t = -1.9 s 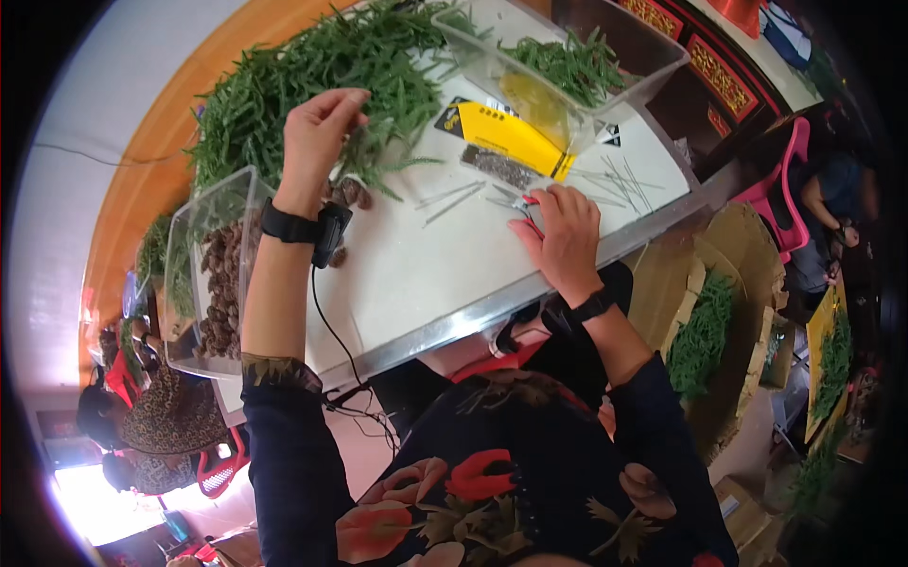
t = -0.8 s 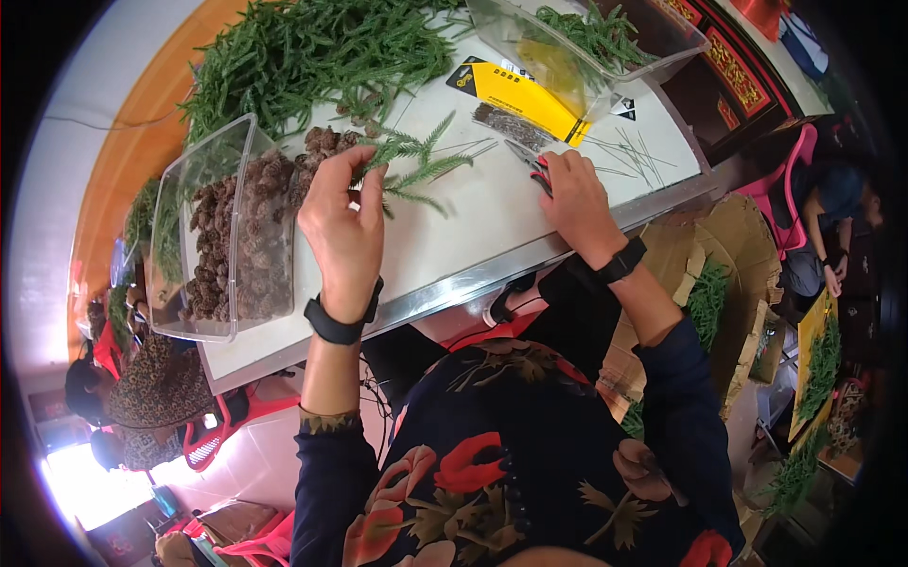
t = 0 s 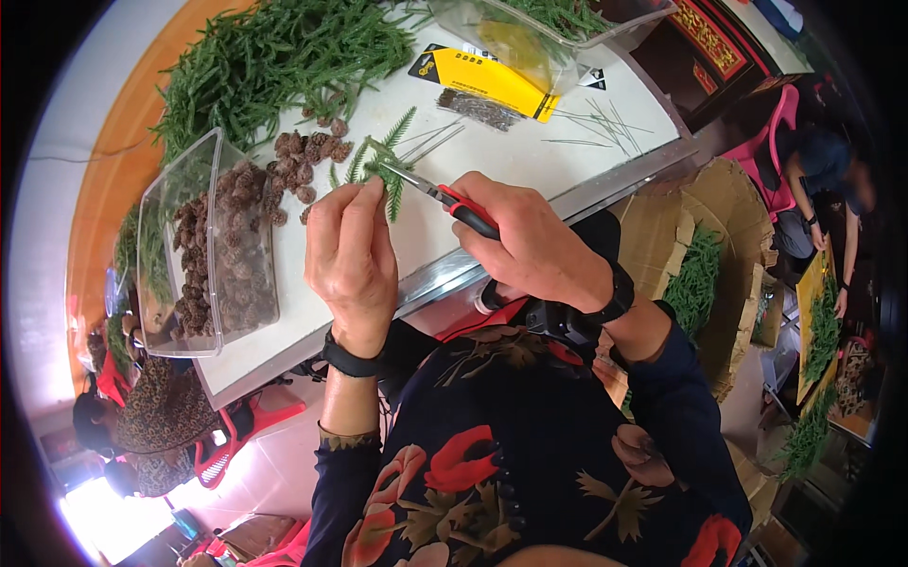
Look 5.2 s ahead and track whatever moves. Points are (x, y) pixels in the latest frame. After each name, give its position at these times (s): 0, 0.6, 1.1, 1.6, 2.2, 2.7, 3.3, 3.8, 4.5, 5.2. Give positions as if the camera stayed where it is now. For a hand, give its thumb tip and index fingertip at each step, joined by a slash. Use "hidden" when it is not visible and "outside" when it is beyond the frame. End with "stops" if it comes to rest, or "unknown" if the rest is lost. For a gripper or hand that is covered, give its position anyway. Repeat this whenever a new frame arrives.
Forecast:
red and black needle-nose pliers: (443, 196) (455, 195) (471, 230) (467, 221) (458, 233) (493, 160) (474, 224) (464, 232) (445, 239) (434, 267)
curled green pine sprig: (377, 166) (402, 181) (459, 290) (464, 269) (460, 299) (452, 270) (436, 285) (440, 286) (435, 292) (430, 333)
thin green wire: hidden hidden hidden (530, 168) (480, 167) (455, 211) (426, 180) (401, 182) (418, 191) (462, 197)
left hand: (377, 198)/(375, 180) (393, 205)/(385, 194) (421, 250)/(433, 231) (444, 243)/(444, 233) (433, 250)/(439, 248) (433, 250)/(435, 245) (405, 252)/(414, 244) (394, 254)/(404, 256) (401, 259)/(408, 255) (405, 275)/(407, 258)
right hand: (464, 225)/(463, 204) (477, 227)/(471, 193) (511, 244)/(471, 208) (487, 237)/(474, 213) (475, 247)/(470, 222) (469, 205)/(467, 195) (482, 249)/(466, 224) (488, 254)/(465, 222) (463, 262)/(456, 231) (451, 268)/(449, 249)

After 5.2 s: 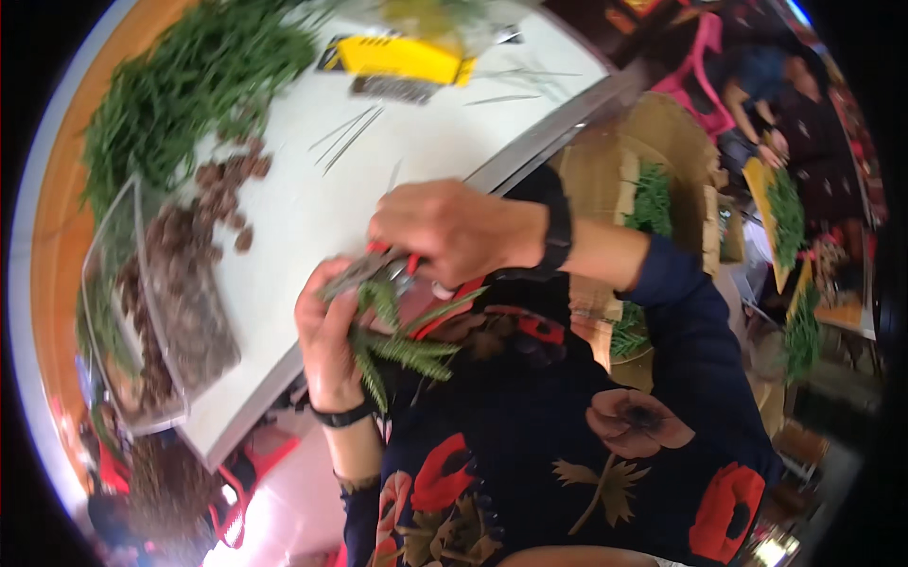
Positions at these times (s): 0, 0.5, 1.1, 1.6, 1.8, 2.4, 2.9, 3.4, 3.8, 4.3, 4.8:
red and black needle-nose pliers: (380, 262) (367, 329) (385, 304) (393, 276) (407, 246) (451, 107) (462, 109) (458, 114) (457, 116) (459, 112) (430, 89)
curled green pine sprig: (394, 333) (374, 396) (404, 379) (367, 293) (393, 321) (330, 261) (330, 246) (326, 239) stops
curled green pine sprig: hidden hidden hidden hidden hidden hidden hidden hidden (188, 108) (218, 97) (300, 156)
thin green wire: (393, 180) (394, 197) (396, 221) (405, 226) (406, 192) hidden hidden hidden hidden hidden hidden
left hand: (352, 278)/(350, 260) (338, 337)/(344, 326) (360, 323)/(359, 322) (371, 285)/(363, 288) (359, 285)/(360, 281) (286, 260)/(288, 242) (284, 249)/(264, 232) (216, 122)/(208, 110) (177, 100)/(176, 105) (200, 135)/(209, 138) (305, 217)/(305, 202)
right hand: (399, 258)/(392, 238) (375, 300)/(375, 282) (421, 301)/(407, 285) (416, 314)/(398, 276) (419, 248)/(402, 214) (457, 128)/(455, 96) (472, 121)/(460, 86) (465, 131)/(459, 93) (467, 135)/(461, 98) (468, 128)/(460, 95) (412, 127)/(402, 120)

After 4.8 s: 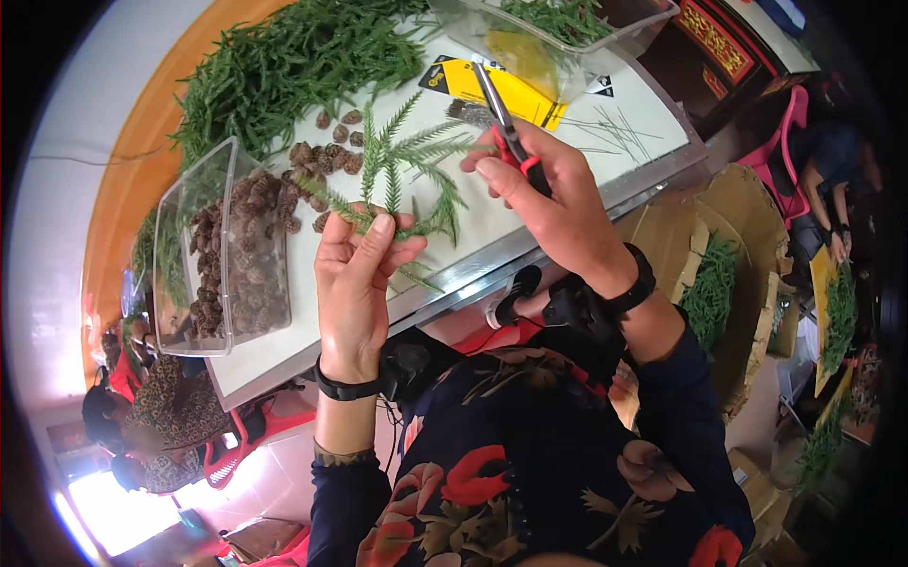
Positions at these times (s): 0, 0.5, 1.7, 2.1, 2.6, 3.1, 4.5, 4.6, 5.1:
red and black needle-nose pliers: (508, 135) (535, 157) (552, 176) (497, 239) (518, 211) (503, 212) (533, 164) (537, 170) (530, 167)
curled green pine sprig: (386, 170) (434, 219) (455, 218) (450, 244) (469, 278) (465, 270) (407, 256) stops
left hand: (380, 223)/(382, 210) (392, 226)/(392, 210) (426, 246)/(428, 247) (430, 242)/(433, 250) (435, 246)/(437, 237) (435, 245)/(439, 235) (331, 200)/(312, 192) (331, 164)/(316, 161) (388, 82)/(375, 68)
right hand: (486, 168)/(480, 158) (500, 203)/(488, 203) (502, 216)/(506, 197) (477, 260)/(484, 231) (497, 247)/(496, 235) (488, 238)/(496, 217) (538, 179)/(543, 155) stops

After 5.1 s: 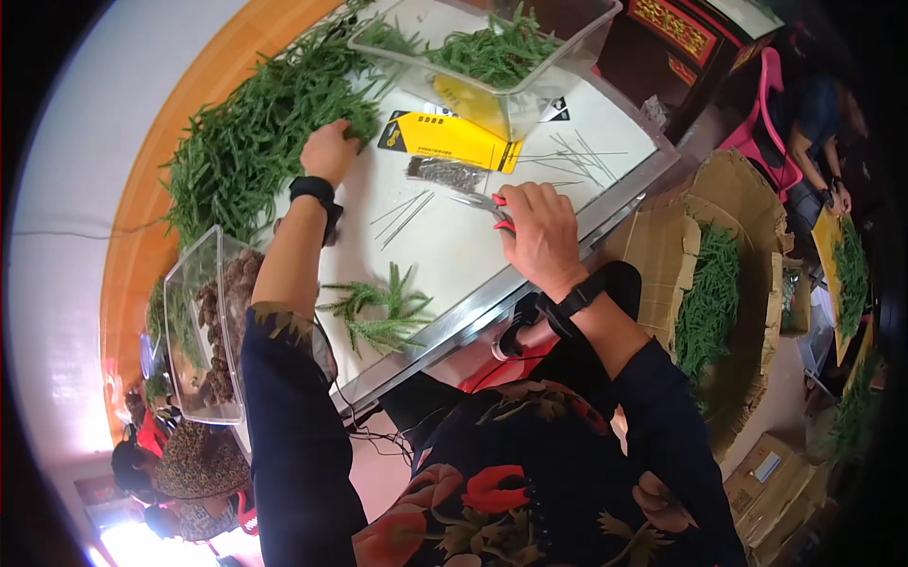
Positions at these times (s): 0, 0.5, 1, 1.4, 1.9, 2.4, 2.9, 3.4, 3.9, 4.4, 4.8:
red and black needle-nose pliers: (498, 210) (495, 210) (495, 208) (497, 210) (484, 212) (490, 211) (493, 211) (493, 209) (480, 227) (423, 304) (373, 275)
curled green pine sprig: hidden hidden hidden hidden hidden hidden (326, 196) (343, 231) (357, 282) (383, 333) (363, 326)
curled green pine sprig: (352, 116) (298, 99) (306, 117) (313, 117) (337, 163) (373, 159) stops
left hand: (356, 139)/(342, 126) (257, 110)/(267, 109) (266, 120)/(269, 117) (277, 120)/(287, 115) (305, 141)/(293, 132) (372, 190)/(352, 181) (297, 179)/(303, 187) (299, 244)/(304, 247) (316, 301)/(323, 301) (362, 366)/(366, 364) (356, 358)/(361, 363)
right hand: (508, 224)/(505, 198) (509, 227)/(504, 199) (505, 224)/(505, 201) (509, 228)/(505, 201) (500, 229)/(494, 203) (506, 229)/(502, 203) (507, 230)/(504, 204) (505, 229)/(501, 202) (470, 241)/(478, 227) (421, 319)/(427, 306) (373, 302)/(383, 292)

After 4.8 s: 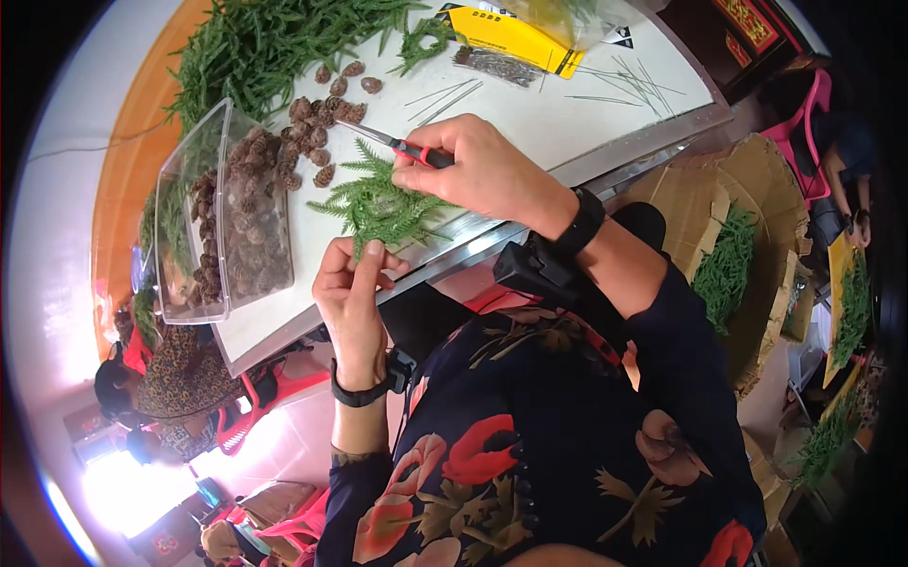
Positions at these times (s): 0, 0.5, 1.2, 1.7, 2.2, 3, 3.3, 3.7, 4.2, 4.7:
red and black needle-nose pliers: (407, 149) (397, 146) (490, 154) (518, 181) (529, 178) (545, 196) (550, 175) (569, 179) (570, 173) (595, 137)
curled green pine sprig: (386, 206) (389, 197) (445, 193) (454, 180) (490, 233) (521, 237) (527, 196) (549, 218) (553, 197) (536, 173)
left hand: (371, 243)/(376, 249) (377, 229)/(381, 235) (437, 201)/(430, 181) (437, 182)/(426, 162) (472, 205)/(486, 191) (504, 210)/(524, 198) (509, 191)/(507, 183) (525, 192)/(535, 190) (533, 189)/(536, 176) (509, 176)/(510, 160)
right hand: (403, 178)/(414, 170) (400, 170)/(409, 157) (476, 176)/(490, 165) (526, 205)/(538, 184) (547, 179)/(542, 157) (544, 205)/(547, 169) (568, 196)/(556, 166) (583, 182)/(578, 153) (581, 203)/(573, 171) (579, 174)/(575, 159)

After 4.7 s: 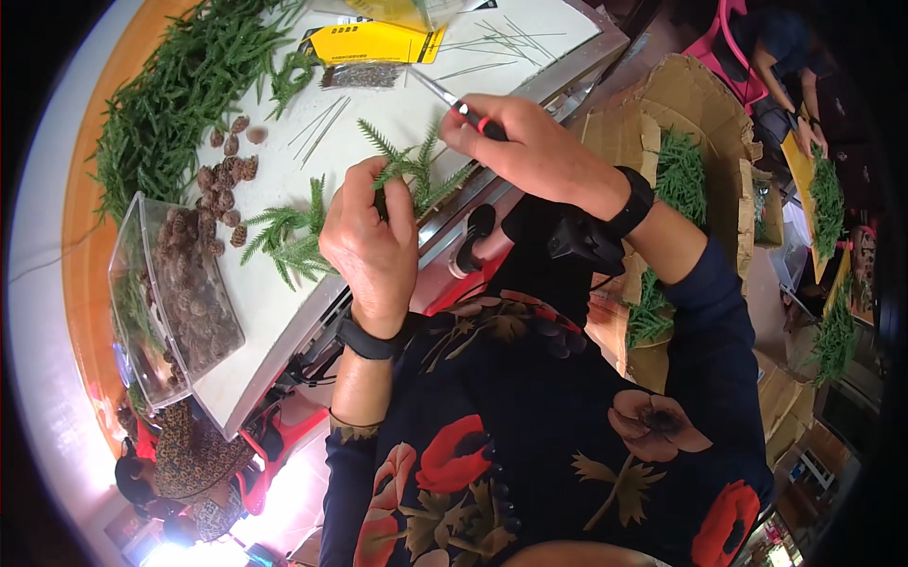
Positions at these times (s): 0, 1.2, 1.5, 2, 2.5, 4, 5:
red and black needle-nose pliers: (465, 112) (446, 140) (483, 107) (581, 31) (482, 49) (462, 71) (471, 71)
curled green pine sprig: (414, 170) (415, 187) (433, 181) (372, 228) (286, 235) (301, 234) (301, 234)
curled green pine sprig: (291, 77) (291, 77) (291, 77) (291, 77) (291, 77) (291, 77) (257, 89)
left hand: (388, 183)/(383, 168) (402, 185)/(402, 175) (412, 174)/(412, 163) (352, 223)/(351, 209) (242, 238)/(236, 225) (291, 101)/(280, 90) (207, 124)/(220, 96)
right hand: (458, 155)/(453, 141) (425, 167)/(438, 172) (451, 136)/(458, 155) (564, 23)/(564, 32) (481, 61)/(490, 46) (479, 84)/(477, 65) (486, 83)/(481, 64)

